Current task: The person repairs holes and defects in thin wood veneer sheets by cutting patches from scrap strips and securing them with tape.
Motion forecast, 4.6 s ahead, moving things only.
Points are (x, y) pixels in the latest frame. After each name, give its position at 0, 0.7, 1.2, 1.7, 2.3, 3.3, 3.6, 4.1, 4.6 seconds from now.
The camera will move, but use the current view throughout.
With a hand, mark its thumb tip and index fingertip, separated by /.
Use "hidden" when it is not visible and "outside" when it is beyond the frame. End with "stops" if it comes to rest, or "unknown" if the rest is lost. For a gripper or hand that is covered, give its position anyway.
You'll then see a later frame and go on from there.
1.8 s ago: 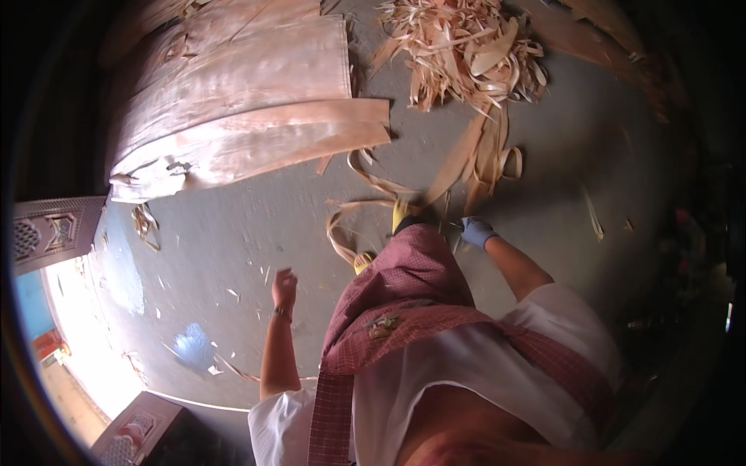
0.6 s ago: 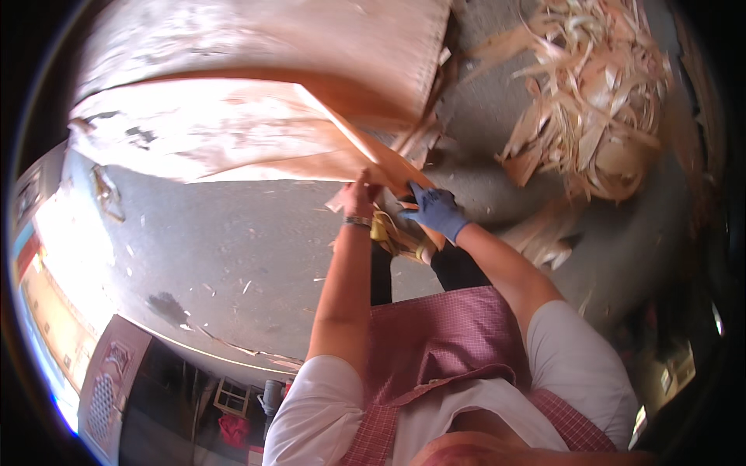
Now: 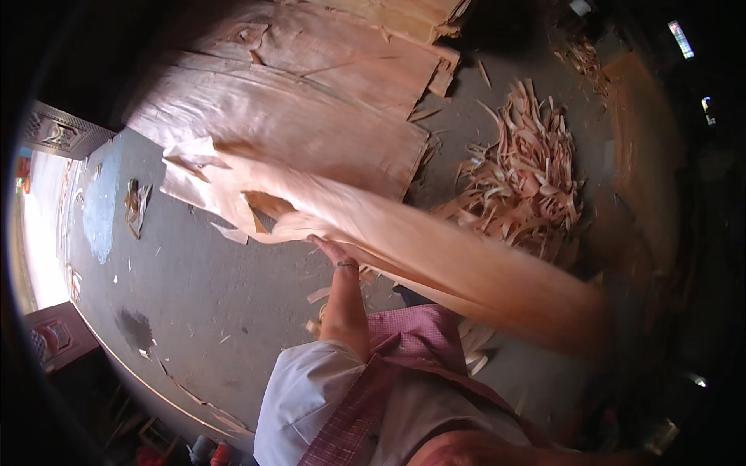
long wood veneer strip: (379, 233) outside outside outside outside outside outside stops
small utility knife: hidden hidden hidden (574, 23) hidden outside outside outside outside
right hand: (599, 343)/(612, 337) (588, 160)/(589, 165) (606, 116)/(607, 119) (575, 23)/(575, 26) (561, 1)/(561, 3) outside outside outside outside

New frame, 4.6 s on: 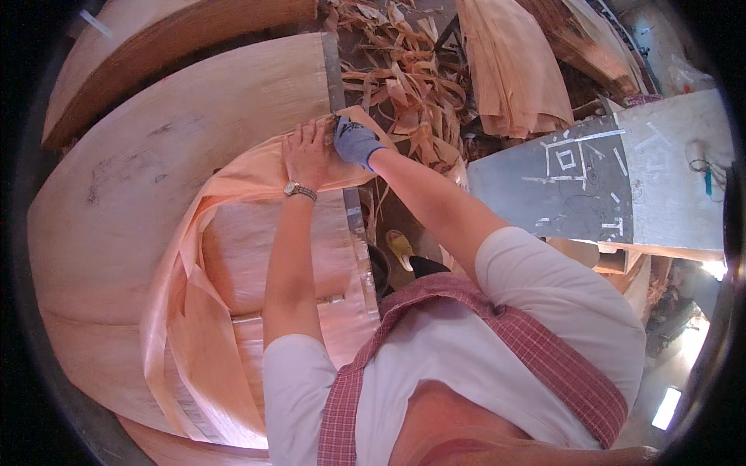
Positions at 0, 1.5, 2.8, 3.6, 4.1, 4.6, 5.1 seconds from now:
long wood veneer strip: (227, 192) (256, 174) (224, 180) (214, 123) (173, 55) (126, 106) (103, 146)
small utility knife: (336, 122) (355, 128) hidden (215, 31) (129, 18) hidden hidden
left hand: (324, 142)/(324, 122) (324, 151)/(321, 129) (290, 156)/(275, 212) (270, 49)/(272, 57) (237, 130)/(258, 143) (128, 142)/(122, 169) (119, 167)/(124, 185)
right hand: (342, 143)/(341, 129) (364, 132)/(360, 123) (499, 56)/(495, 56) (229, 23)/(214, 35) outside unknown

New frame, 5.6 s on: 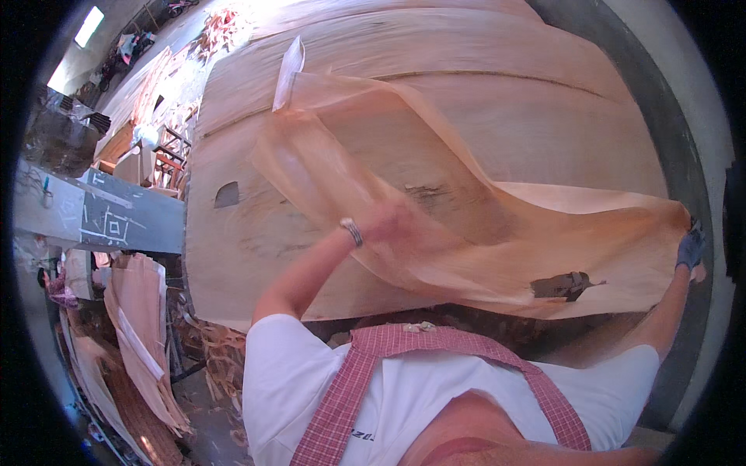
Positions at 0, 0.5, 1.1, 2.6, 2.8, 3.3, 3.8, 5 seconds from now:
long wood veneer strip: (455, 245) (409, 222) (388, 205) (387, 276) (410, 287) (404, 308) (402, 314) (326, 293)
small utility knife: (548, 279) (383, 165) (319, 139) hidden hidden hidden (529, 321) (439, 294)
left hand: (403, 228)/(408, 214) (346, 175)/(346, 164) (301, 139)/(293, 119) (219, 114)/(218, 115) (218, 109)/(203, 100) (384, 301)/(395, 280) (387, 291)/(388, 287) (236, 152)/(243, 150)
right hand: (690, 229)/(698, 219) (376, 171)/(383, 156) (319, 154)/(317, 137) (643, 240)/(651, 238) (669, 340)/(673, 347) (472, 339)/(472, 320) (529, 329)/(529, 329) (437, 310)/(438, 285)

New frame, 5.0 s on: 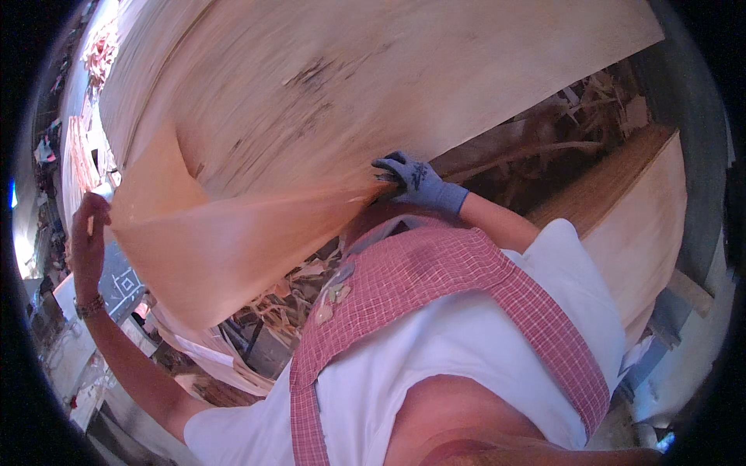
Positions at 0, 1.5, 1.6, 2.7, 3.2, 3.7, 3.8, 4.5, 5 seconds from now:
long wood veneer strip: (256, 239) (278, 176) (277, 172) (295, 131) (287, 134) (267, 96) (295, 74) (235, 136) (162, 105)
small utility knife: (384, 176) hidden hidden (399, 21) (299, 104) (225, 52) (222, 63) (207, 143) (126, 43)
left hand: (102, 210)/(104, 203) (128, 154)/(127, 147) (127, 152)/(126, 145) (192, 168)/(205, 174) (233, 169)/(253, 179) (209, 136)/(221, 125) (181, 145)/(187, 135) (116, 209)/(120, 197) (233, 139)/(249, 108)
right hand: (389, 195)/(377, 166) (416, 189)/(417, 165) (413, 189)/(413, 167) (388, 25)/outside (298, 119)/(305, 90) (227, 62)/(226, 40) (208, 33)/(207, 10) (216, 162)/(185, 106) (98, 49)/(100, 50)

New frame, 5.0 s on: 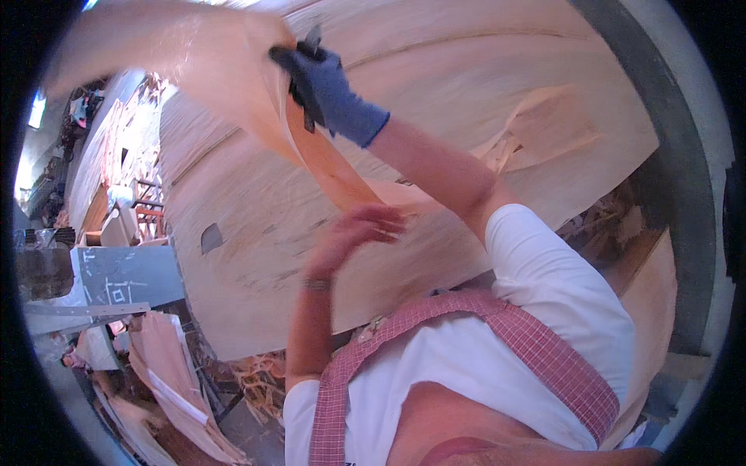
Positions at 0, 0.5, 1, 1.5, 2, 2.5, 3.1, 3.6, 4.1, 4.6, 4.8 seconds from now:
long wood veneer strip: (321, 157) (363, 62) (226, 141) (323, 174) (339, 183) (331, 168) (340, 207) (336, 204) (325, 196) (320, 197) (333, 198)
small utility knife: (311, 76) (473, 70) (299, 179) (366, 214) (404, 212) (421, 158) (434, 229) (441, 228) (360, 219) (213, 237) (197, 238)
left hand: (375, 220)/(388, 199) (283, 125)/(297, 121) (125, 245)/(107, 240) (209, 235)/(222, 234) (229, 228)/(234, 231) (214, 217)/(218, 218) (225, 247)/(232, 252) (222, 248)/(221, 253) (232, 239)/(214, 231) (200, 245)/(193, 240) (192, 246)/(188, 239)
right hand: (283, 55)/(279, 58) (493, 25)/(482, 34) (283, 160)/(288, 165) (359, 187)/(369, 181) (389, 214)/(401, 205) (422, 163)/(420, 153) (436, 228)/(424, 217) (446, 229)/(434, 217) (360, 224)/(353, 198) (220, 241)/(219, 234) (201, 243)/(204, 234)

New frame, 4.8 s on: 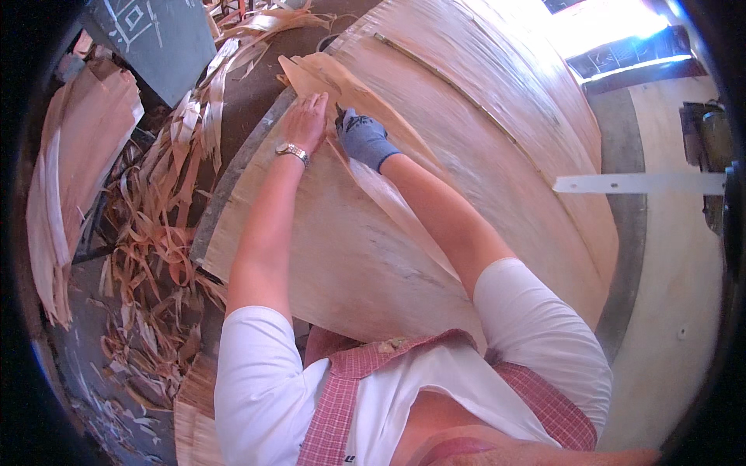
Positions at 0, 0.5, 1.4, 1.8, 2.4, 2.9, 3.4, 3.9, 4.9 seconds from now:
small utility knife: (339, 114) (346, 140) (450, 269) (495, 314) (440, 190) (359, 116) (430, 161) (471, 222) (516, 295)
left hand: (321, 111)/(322, 97) (336, 120)/(326, 102) (415, 218)/(425, 183) (400, 213)/(410, 177) (439, 225)/(430, 191) (362, 128)/(354, 94) (356, 135)/(358, 97) (441, 195)/(439, 172) (510, 304)/(521, 288)
right hand: (341, 126)/(350, 123) (349, 157)/(356, 148) (456, 279)/(453, 268) (498, 318)/(496, 312) (448, 201)/(446, 193) (356, 122)/(356, 114) (434, 167)/(436, 160) (476, 231)/(476, 223) (515, 308)/(518, 298)

